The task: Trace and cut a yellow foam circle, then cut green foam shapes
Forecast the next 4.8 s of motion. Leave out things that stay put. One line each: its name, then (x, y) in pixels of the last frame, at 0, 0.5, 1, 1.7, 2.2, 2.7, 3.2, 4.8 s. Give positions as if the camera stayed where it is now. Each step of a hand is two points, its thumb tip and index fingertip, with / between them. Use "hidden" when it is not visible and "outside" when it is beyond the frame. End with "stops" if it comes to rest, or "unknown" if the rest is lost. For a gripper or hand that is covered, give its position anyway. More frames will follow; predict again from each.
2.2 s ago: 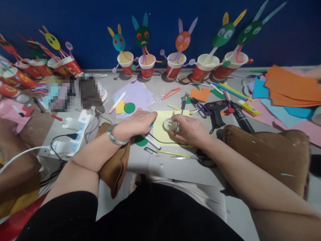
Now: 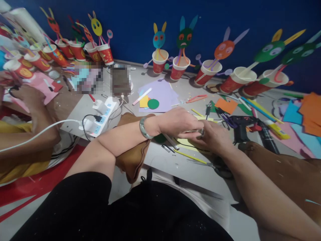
clear tape roll: (201, 132) (201, 117) (185, 100) hidden hidden hidden hidden hidden
black pen: (208, 112) (229, 107) (200, 84) (156, 91) (160, 90) (166, 92) (157, 92) (151, 82)
green foam circle: (153, 104) (153, 104) (153, 104) (148, 105) (151, 100) (154, 96) (151, 100) (151, 100)
left hand: (198, 131)/(191, 130) (187, 139)/(183, 137) (175, 159)/(180, 160) (174, 155)/(175, 155) stops
right hand: (192, 133)/(195, 127) (201, 123)/(207, 118) (184, 104)/(186, 98) (151, 106)/(149, 101) (153, 101)/(152, 98) (156, 95)/(160, 93) (153, 97)/(155, 92) (149, 89)/(145, 83)

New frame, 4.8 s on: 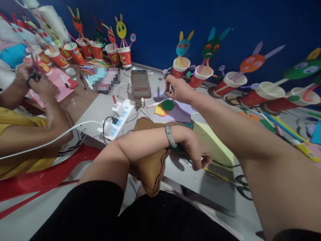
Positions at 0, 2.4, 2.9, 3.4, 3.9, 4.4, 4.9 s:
pale yellow foam sheet: (215, 144) (215, 144) (215, 144) (257, 155) (233, 154) (240, 85) (233, 76)
black pen: (171, 88) (233, 123) (235, 124) (262, 134) (248, 142) (229, 141) (230, 127)
right hand: (166, 95)/(164, 89) (222, 141)/(217, 131) (225, 140)/(220, 131) (254, 138)/(269, 133) (241, 143)/(242, 136) (226, 142)/(229, 138) (225, 142)/(220, 138)

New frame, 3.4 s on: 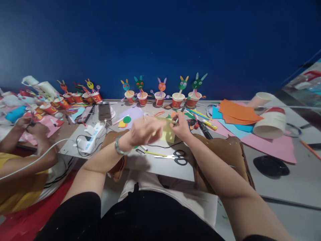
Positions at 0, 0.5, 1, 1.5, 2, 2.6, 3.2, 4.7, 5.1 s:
pale yellow foam sheet: (167, 132) (158, 136) (147, 100) (141, 97) (144, 98) (144, 98) (145, 98) (149, 99) (156, 114)
black pen: (174, 121) (171, 128) (167, 132) (166, 123) (167, 122) (166, 124) (165, 124) (165, 130) (165, 130)
black-handled scissors: (175, 157) (175, 157) (175, 157) (175, 157) (175, 157) (175, 157) (175, 157) (176, 116) (184, 119)
left hand: (160, 126)/(162, 120) (152, 126)/(153, 127) (140, 107)/(138, 107) (140, 107)/(140, 107) (142, 107)/(140, 107) (142, 107)/(140, 107) (142, 106)/(140, 107) (150, 111)/(149, 109) (158, 117)/(157, 116)
right hand: (171, 125)/(174, 119) (167, 129)/(166, 125) (163, 132)/(167, 130) (163, 132)/(165, 132) (163, 133)/(165, 131) (159, 136)/(163, 130) (166, 132)/(166, 125) (166, 122)/(175, 124) (170, 119)/(172, 123)

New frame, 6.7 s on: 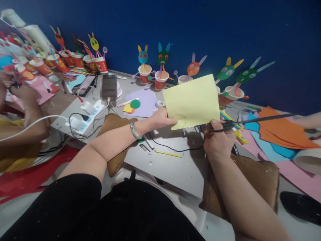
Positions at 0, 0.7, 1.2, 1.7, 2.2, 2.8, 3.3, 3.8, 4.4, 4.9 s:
pale yellow foam sheet: (192, 102) (188, 96) (174, 81) (177, 78) (181, 81) (185, 86) stops
black-handled scissors: (232, 124) (233, 125) (195, 127) (189, 127) (187, 128) (189, 127) stops
left hand: (176, 122)/(181, 116) (175, 117)/(177, 114) (174, 102)/(173, 99) (179, 102)/(174, 103) (183, 107)/(176, 109) (188, 114)/(180, 113) stops
right hand: (210, 117)/(214, 124) (210, 117)/(211, 123) (179, 133)/(186, 133) (176, 137)/(181, 135) (179, 137)/(179, 136) (180, 135)/(181, 137) stops

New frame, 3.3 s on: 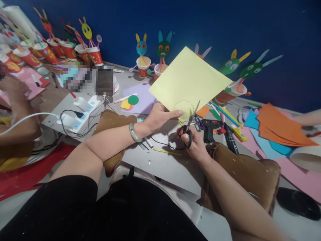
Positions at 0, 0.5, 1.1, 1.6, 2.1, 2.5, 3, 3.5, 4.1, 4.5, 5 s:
left hand: (189, 114)/(182, 109) (189, 114)/(182, 110) (188, 115)/(182, 111) (190, 115)/(182, 111) (187, 114)/(182, 110) (187, 113)/(181, 110) (188, 113)/(181, 110) (185, 111)/(179, 109) (184, 111)/(177, 110) (183, 115)/(178, 114) (180, 115)/(178, 113)

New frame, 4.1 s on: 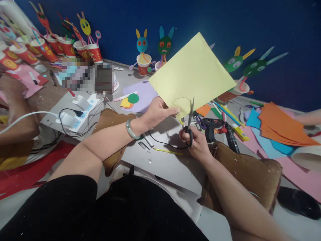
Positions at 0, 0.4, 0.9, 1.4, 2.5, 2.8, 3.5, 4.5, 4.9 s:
pale yellow foam sheet: (193, 76) (196, 79) (196, 79) (196, 78) (193, 81) (198, 81) (197, 86) (200, 87) (203, 91)
left hand: (186, 110)/(179, 109) (184, 115)/(179, 113) (182, 114)/(180, 112) (181, 113)/(180, 111) (189, 114)/(181, 109) (188, 116)/(180, 111) (186, 117)/(181, 112) (182, 114)/(182, 108) (185, 117)/(182, 110)

